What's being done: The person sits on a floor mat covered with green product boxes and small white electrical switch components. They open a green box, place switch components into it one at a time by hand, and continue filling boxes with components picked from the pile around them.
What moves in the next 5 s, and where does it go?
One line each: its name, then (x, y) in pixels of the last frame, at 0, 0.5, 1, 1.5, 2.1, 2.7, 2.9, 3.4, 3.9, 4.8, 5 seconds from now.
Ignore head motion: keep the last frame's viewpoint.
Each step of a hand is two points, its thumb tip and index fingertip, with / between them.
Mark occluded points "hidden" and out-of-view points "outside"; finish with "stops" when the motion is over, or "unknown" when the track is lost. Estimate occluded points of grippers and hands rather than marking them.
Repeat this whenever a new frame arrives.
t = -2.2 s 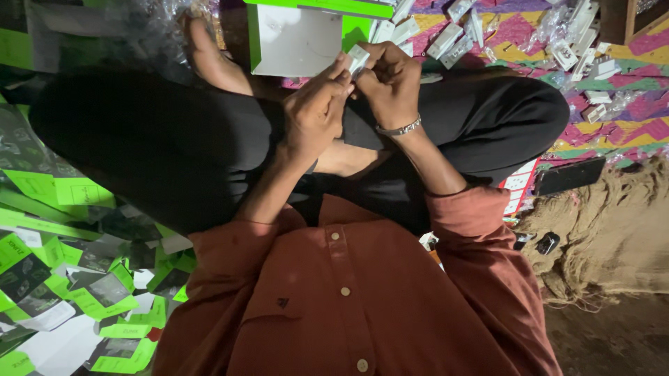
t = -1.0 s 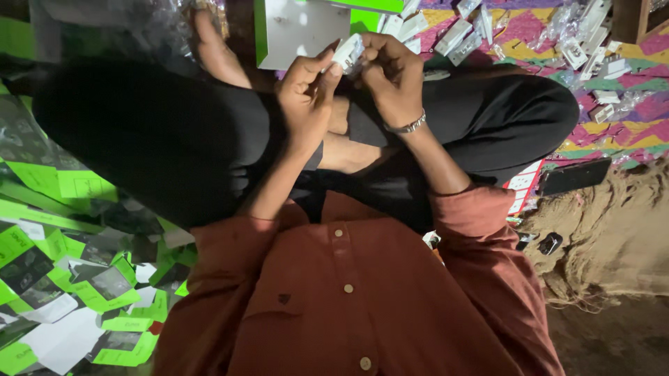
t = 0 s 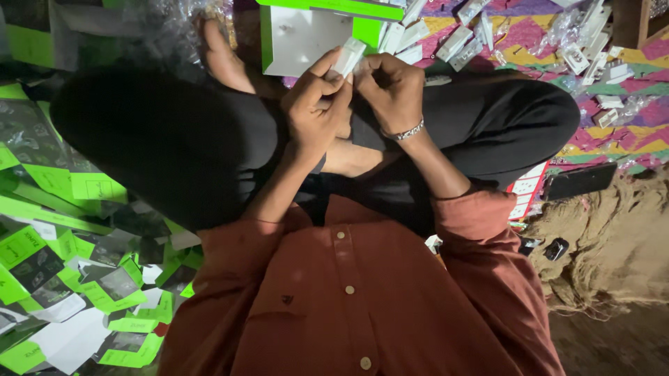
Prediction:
small white electrical switch: (348, 57) (319, 42) (350, 74) hidden hidden hidden hidden hidden hidden hidden hidden
small white electrical switch: hidden hidden hidden (394, 82) (394, 82) (370, 76) (365, 72) (365, 71) (363, 64) (354, 80) (354, 81)
left hand: (347, 78)/(334, 89) (325, 64)/(314, 87) (339, 84)/(329, 72) (344, 79)/(343, 69) (348, 78)/(344, 67) (357, 83)/(359, 67) (352, 82)/(352, 86) (354, 86)/(356, 72) (353, 80)/(347, 54) (343, 76)/(352, 43) (345, 77)/(356, 47)
right hand: (359, 69)/(361, 70) (351, 84)/(357, 90) (359, 77)/(367, 50) (516, 20)/(516, 23) (404, 61)/(408, 36) (371, 92)/(373, 60) (369, 87)/(371, 50) (368, 84)/(372, 48) (374, 73)/(378, 48) (363, 92)/(361, 56) (355, 103)/(357, 60)

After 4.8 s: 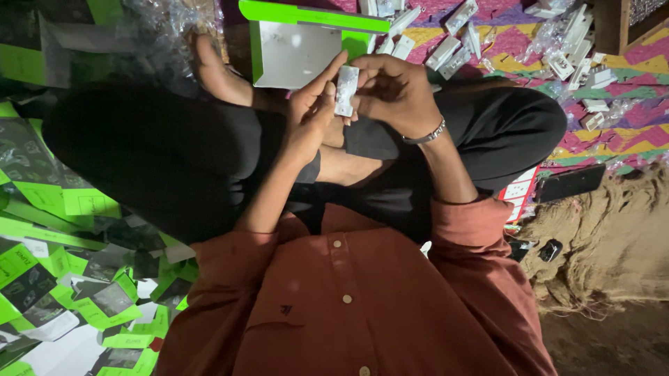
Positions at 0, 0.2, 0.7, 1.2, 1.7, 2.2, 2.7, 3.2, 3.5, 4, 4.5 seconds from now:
left hand: (335, 86)/(343, 54) (337, 88)/(347, 58) (340, 92)/(348, 65) (361, 101)/(344, 55) (347, 93)/(347, 54) (349, 95)/(339, 69) (335, 99)/(330, 88) (336, 100)/(332, 90) (337, 97)/(327, 94) (330, 93)/(320, 106) (326, 94)/(317, 107)
right hand: (355, 101)/(352, 67) (347, 112)/(348, 71) (357, 95)/(355, 75) (363, 84)/(358, 63) (362, 81)/(357, 64) (355, 89)/(356, 76) (349, 107)/(349, 93) (346, 112)/(352, 105) (356, 94)/(354, 86) (347, 111)/(350, 101) (346, 110)/(346, 103)

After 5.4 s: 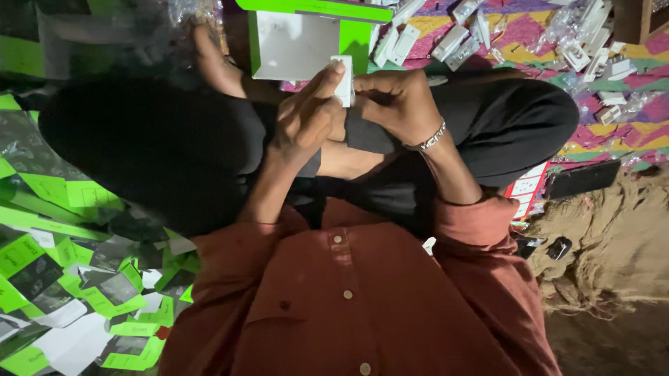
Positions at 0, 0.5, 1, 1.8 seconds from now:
small white electrical switch: (342, 80) (345, 83) (344, 88) (299, 92)
left hand: (333, 89)/(324, 106) (334, 87)/(341, 80) (350, 102)/(342, 81) (317, 98)/(279, 93)
right hand: (356, 100)/(354, 83) (354, 107)/(355, 95) (365, 93)/(365, 93) (340, 81)/(343, 53)

